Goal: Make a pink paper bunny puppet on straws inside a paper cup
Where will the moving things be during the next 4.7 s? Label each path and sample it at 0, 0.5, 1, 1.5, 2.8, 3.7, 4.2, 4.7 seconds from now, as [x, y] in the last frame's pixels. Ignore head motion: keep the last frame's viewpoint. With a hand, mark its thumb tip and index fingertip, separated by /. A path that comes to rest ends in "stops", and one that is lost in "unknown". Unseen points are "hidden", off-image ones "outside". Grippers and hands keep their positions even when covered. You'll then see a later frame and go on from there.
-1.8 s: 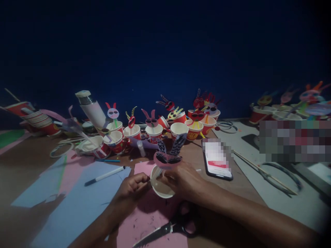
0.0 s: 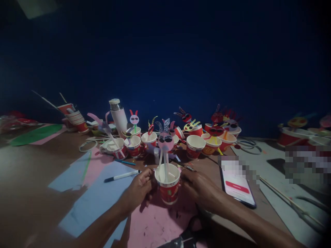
red paper cup: [168, 185] [166, 186] [167, 185] [165, 179] [164, 184] [168, 186] [167, 189] [166, 193]
pink paper bunny puppet on straws: [166, 143] [170, 140] [171, 142] [167, 138] [178, 145] [181, 147] [182, 154] [157, 167]
left hand: [160, 180]/[158, 179] [157, 179]/[156, 180] [157, 181]/[156, 180] [153, 175]/[153, 175] [157, 175]/[155, 176] [158, 183]/[158, 182] [153, 194]/[154, 193] [155, 199]/[156, 199]
right hand: [182, 180]/[179, 184] [179, 178]/[177, 183] [179, 178]/[177, 183] [181, 176]/[175, 176] [181, 186]/[174, 187] [176, 190]/[174, 171] [175, 194]/[173, 185] [173, 200]/[169, 183]

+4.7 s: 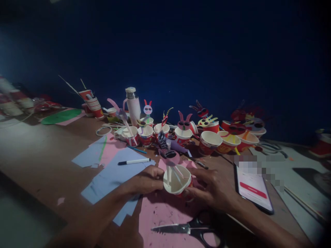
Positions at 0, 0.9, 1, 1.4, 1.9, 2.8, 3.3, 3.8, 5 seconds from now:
red paper cup: [177, 182] [181, 176] [181, 176] [180, 179] [179, 180] [182, 184] [178, 181] [177, 185] [181, 183]
pink paper bunny puppet on straws: [170, 157] [186, 139] [185, 138] [184, 139] [182, 141] [171, 138] [180, 143] [181, 144] [175, 141]
short white straw: hidden [156, 176] [157, 174] [153, 160] [158, 155] [163, 152] [162, 157] stops
left hand: [167, 186]/[167, 186] [154, 175]/[164, 162] [153, 175]/[163, 163] [158, 174]/[169, 160] [165, 161]/[170, 160] [172, 160]/[171, 170] [178, 163]/[182, 162] [182, 165]/[183, 163] [182, 162]/[181, 162]
right hand: [186, 190]/[181, 173] [188, 179]/[186, 170] [189, 179]/[186, 170] [188, 181]/[187, 176] [187, 186]/[186, 181] [192, 182]/[187, 175] [190, 176]/[186, 176] [189, 177]/[187, 182] [206, 169]/[199, 167]

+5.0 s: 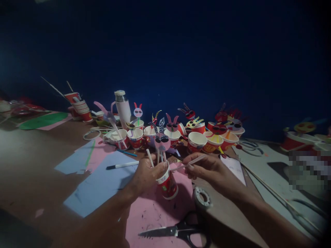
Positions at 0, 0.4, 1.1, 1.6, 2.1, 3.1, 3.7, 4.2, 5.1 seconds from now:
red paper cup: [168, 183] [167, 184] [166, 194] [164, 197] [165, 197] [169, 204] [167, 199] [169, 201] [167, 202]
pink paper bunny puppet on straws: [162, 143] [163, 145] [165, 147] [165, 147] [165, 147] [172, 156] [168, 152] [162, 149] [162, 150]
short white straw: [150, 158] [151, 160] [151, 162] [150, 163] [150, 162] [153, 172] [152, 168] [150, 166] [150, 165]
pale pink straw: [189, 163] [192, 165] [191, 165] [197, 178] [183, 163] [199, 180] [184, 162] [176, 157] [172, 158]
left hand: [168, 163]/[168, 163] [168, 165]/[170, 164] [171, 171]/[171, 170] [169, 172]/[170, 172] [171, 172]/[174, 168] [170, 182]/[174, 183] [171, 176]/[173, 173] [169, 170]/[171, 169] [170, 169]/[175, 167]
right hand: [188, 167]/[184, 166] [184, 170]/[176, 169] [180, 179]/[173, 178] [178, 184]/[169, 184] [177, 183]/[173, 182] [182, 187]/[175, 185] [177, 179]/[173, 178] [176, 176]/[171, 176] [173, 178]/[170, 182]

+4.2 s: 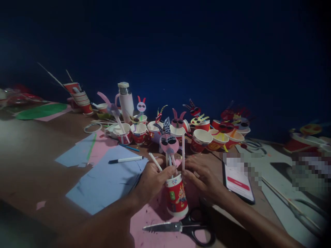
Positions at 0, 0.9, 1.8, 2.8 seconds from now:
red paper cup: [176, 197] [173, 199] [169, 199] [139, 160]
pink paper bunny puppet on straws: [169, 145] [169, 145] [170, 146] [126, 121]
short white straw: [156, 162] [156, 160] [156, 158] [116, 136]
pale pink straw: [183, 153] [178, 155] [176, 164] hidden
left hand: [176, 166]/[178, 165] [177, 165]/[181, 163] [176, 165]/[177, 166] [141, 137]/[140, 137]
right hand: [183, 172]/[177, 173] [180, 174]/[176, 178] [177, 177]/[174, 177] [200, 163]/[198, 165]

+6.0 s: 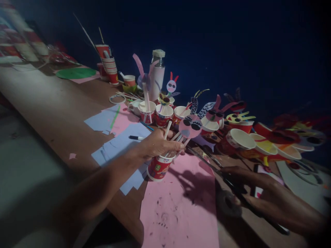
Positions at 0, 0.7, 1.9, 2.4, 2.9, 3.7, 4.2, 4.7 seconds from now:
red paper cup: [160, 166] [161, 167] [161, 171] [164, 175] [169, 177] [164, 175] [165, 177] [166, 177]
pink paper bunny puppet on straws: [190, 127] [197, 131] [197, 132] [205, 139] [209, 143] [206, 140] [212, 146] [211, 145]
black-handled scissors: [223, 175] [220, 175] [220, 179] [211, 175] [207, 175] [209, 177] [207, 176] [205, 174]
short white straw: [168, 130] [172, 132] [173, 135] [181, 140] [184, 142] [177, 140] [182, 141] [182, 139]
left hand: [186, 147]/[186, 147] [188, 154]/[188, 154] [190, 152]/[187, 153] [189, 159]/[188, 159] [191, 160]/[189, 159] [195, 161]/[197, 148] [197, 165]/[201, 156] [196, 164]/[199, 145]
right hand: [231, 191]/[219, 173] [230, 190]/[220, 172] [241, 197]/[228, 176] [232, 193]/[218, 171] [233, 195]/[214, 175] [229, 197]/[212, 174] [224, 198]/[210, 178] [232, 195]/[214, 183]

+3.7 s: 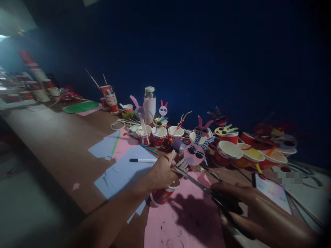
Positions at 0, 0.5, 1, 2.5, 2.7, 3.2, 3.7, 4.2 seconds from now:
pink paper bunny puppet on straws: [194, 155] [200, 160] [200, 160] [195, 159] [195, 157] [194, 152] [197, 154] [198, 155]
short white straw: [171, 158] [175, 159] [175, 157] [174, 158] [175, 157] [177, 156] stops
left hand: [188, 176]/[188, 164] [190, 180]/[192, 171] [190, 179]/[190, 161] [177, 179]/[190, 166] [180, 177]/[190, 153] [182, 170]/[186, 144] [181, 174]/[190, 150] [183, 173]/[188, 146]
right hand: [226, 209]/[207, 187] [218, 209]/[204, 191] [227, 207]/[209, 197] [222, 209]/[203, 197] [223, 208]/[204, 197] [214, 207]/[203, 194] [212, 208]/[202, 187] [207, 209]/[205, 207]

